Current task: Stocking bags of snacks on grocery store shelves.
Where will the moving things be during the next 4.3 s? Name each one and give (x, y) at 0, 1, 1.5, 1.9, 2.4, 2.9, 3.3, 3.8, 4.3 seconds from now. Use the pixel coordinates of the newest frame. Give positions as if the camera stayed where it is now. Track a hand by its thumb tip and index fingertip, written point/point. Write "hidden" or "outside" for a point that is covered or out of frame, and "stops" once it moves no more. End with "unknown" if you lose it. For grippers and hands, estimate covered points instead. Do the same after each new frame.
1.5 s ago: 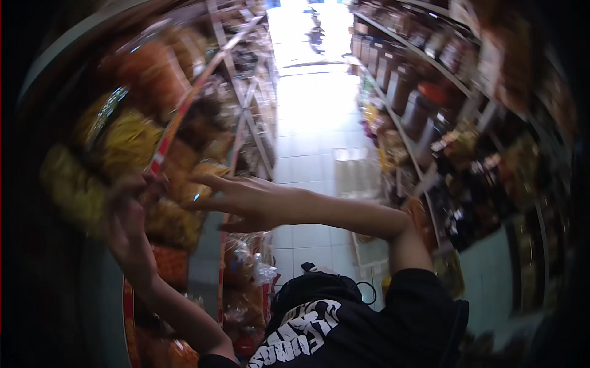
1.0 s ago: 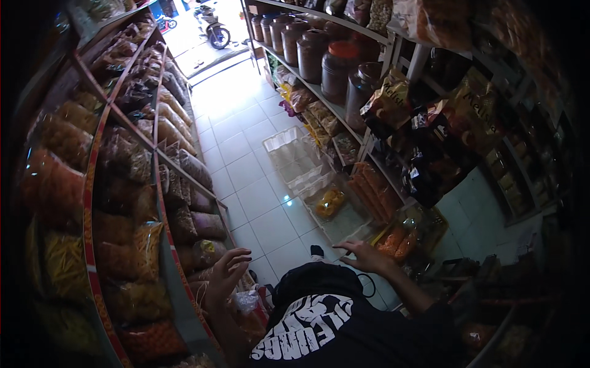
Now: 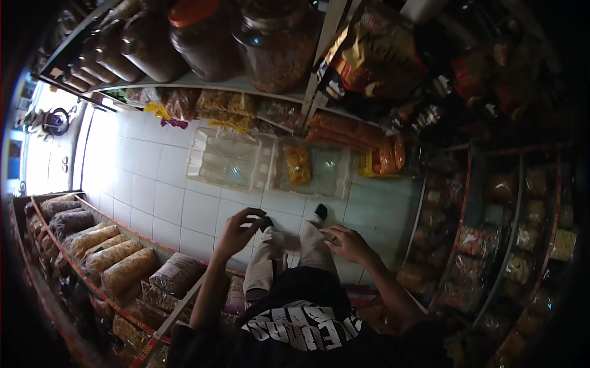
bag of yellow round chips: (297, 164) (299, 165) (296, 167) (322, 199) (392, 252) (430, 329) (450, 362) (475, 346) (502, 357)
left hand: (261, 221)/(263, 213) (279, 210)/(279, 209) (275, 210)/(276, 208) (279, 201)/(286, 205) (397, 238)/(398, 243) (439, 318)/(441, 310) (458, 349)/(461, 345) (481, 337)/(477, 337) (507, 347)/(496, 355)
right hand: (327, 245)/(322, 232) (303, 181)/(310, 181) (304, 167)/(305, 171) (325, 212)/(328, 210) (380, 308)/(393, 299) (420, 341)/(424, 344) (432, 364)/outside (462, 340)/(451, 359) (490, 361)/outside

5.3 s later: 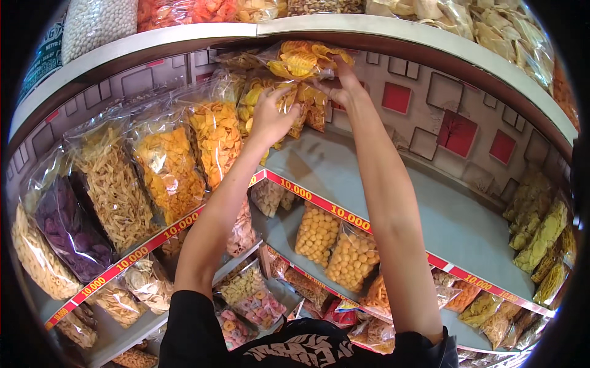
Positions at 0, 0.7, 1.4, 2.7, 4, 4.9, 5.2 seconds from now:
bag of yellow round chips: (306, 60) (279, 59) (273, 57) hidden hidden hidden hidden
left hand: (296, 104)/(283, 85) (275, 140)/(271, 101) (267, 139)/(268, 97) (373, 332)/(392, 334) unknown
right hand: (334, 53)/(321, 59) (294, 50)/(294, 55) (289, 62)/(301, 55) outside outside outside outside

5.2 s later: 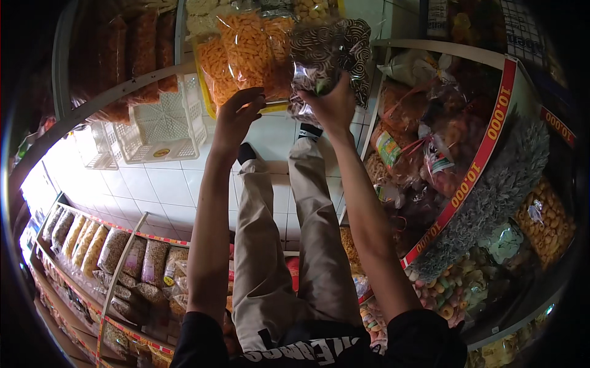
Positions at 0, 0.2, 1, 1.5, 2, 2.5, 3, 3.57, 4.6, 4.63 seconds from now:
bag of brown spiral crackers: (318, 69) (310, 96) (248, 108) (246, 129) (260, 134) (233, 152) (136, 285) (184, 363) outside outside
bag of brown spiral crackers: (356, 60) (356, 60) (351, 93) (261, 118) (246, 110) (213, 128) (131, 260) (171, 351) outside outside
bag of brown spiral crackers: hidden hidden hidden (305, 63) (314, 63) (330, 69) hidden outside outside outside
left hand: (262, 101)/(262, 90) (276, 107)/(270, 86) (251, 119)/(235, 98) (226, 128)/(229, 105) (224, 133)/(224, 105) (191, 163)/(198, 122) (135, 293)/(123, 241) (184, 358)/(178, 345) outside outside
right hand: (301, 95)/(336, 74) (304, 126)/(334, 93) (356, 127)/(375, 92) (270, 140)/(279, 106) (319, 86)/(332, 80) (360, 113)/(365, 106) unknown

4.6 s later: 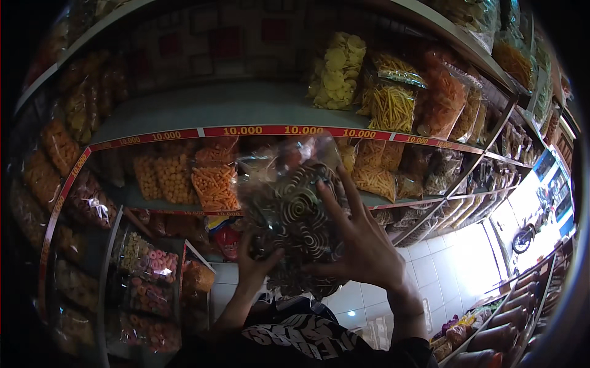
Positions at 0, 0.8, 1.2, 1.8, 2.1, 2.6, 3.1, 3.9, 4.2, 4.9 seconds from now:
bag of brown spiral crackers: (269, 225) (194, 144) (168, 153) hidden hidden hidden (187, 134) (153, 106) (158, 108) (235, 79)
bag of brown spiral crackers: (278, 221) (163, 125) (136, 131) hidden hidden hidden (171, 88) (281, 69) (280, 67) hidden
bag of brown spiral crackers: (309, 216) (277, 75) (257, 65) (267, 60) (276, 55) hidden hidden hidden hidden hidden
left hand: (281, 252)/(261, 228) (145, 151)/(139, 125) (101, 147)/(112, 132) unknown
right hand: (309, 271)/(325, 182) (288, 106)/(345, 44) (257, 60)/(293, 26) (261, 43)/(281, 26) (262, 52)/(269, 30) (222, 85)/(229, 55) (165, 163)/(183, 74) (271, 60)/(303, 27) (277, 59)/(297, 29) (255, 62)/(277, 35)

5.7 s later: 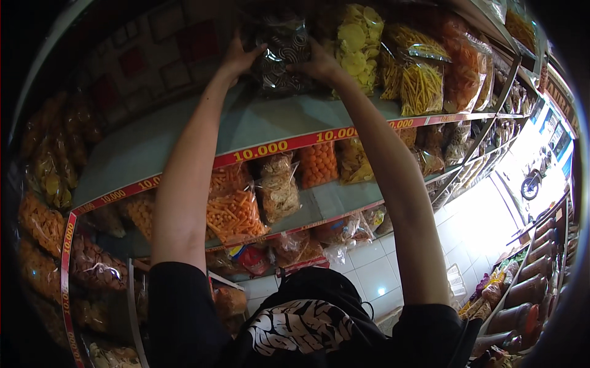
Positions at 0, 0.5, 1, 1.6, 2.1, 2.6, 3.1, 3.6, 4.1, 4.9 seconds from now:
left hand: (273, 44)/(242, 25) (270, 40)/(244, 18) (330, 40)/(321, 20) (352, 280)/(358, 277) outside outside outside outside outside outside
right hand: (288, 68)/(301, 35) (289, 68)/(306, 38) (320, 90)/(329, 73) outside outside outside outside outside outside outside

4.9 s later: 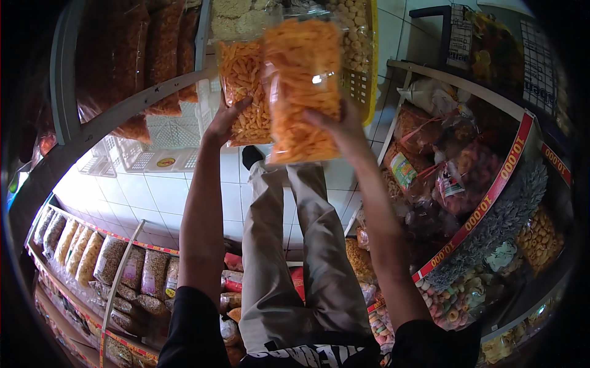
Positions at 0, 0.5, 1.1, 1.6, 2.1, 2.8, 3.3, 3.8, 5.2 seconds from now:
pair of orange puff stick bags: (245, 92) (234, 104) (216, 171) (218, 337) outside outside outside outside outside
bag of orange puff sticks: (302, 90) (259, 97) (234, 195) outside outside outside outside outside outside
left hand: (247, 101)/(239, 84) (241, 103)/(248, 91) (235, 172)/(239, 150) (222, 333)/(205, 297) outside outside outside outside outside
right hand: (302, 113)/(313, 85) (256, 117)/(270, 88) (256, 246)/(259, 169) outside outside outside outside outside outside

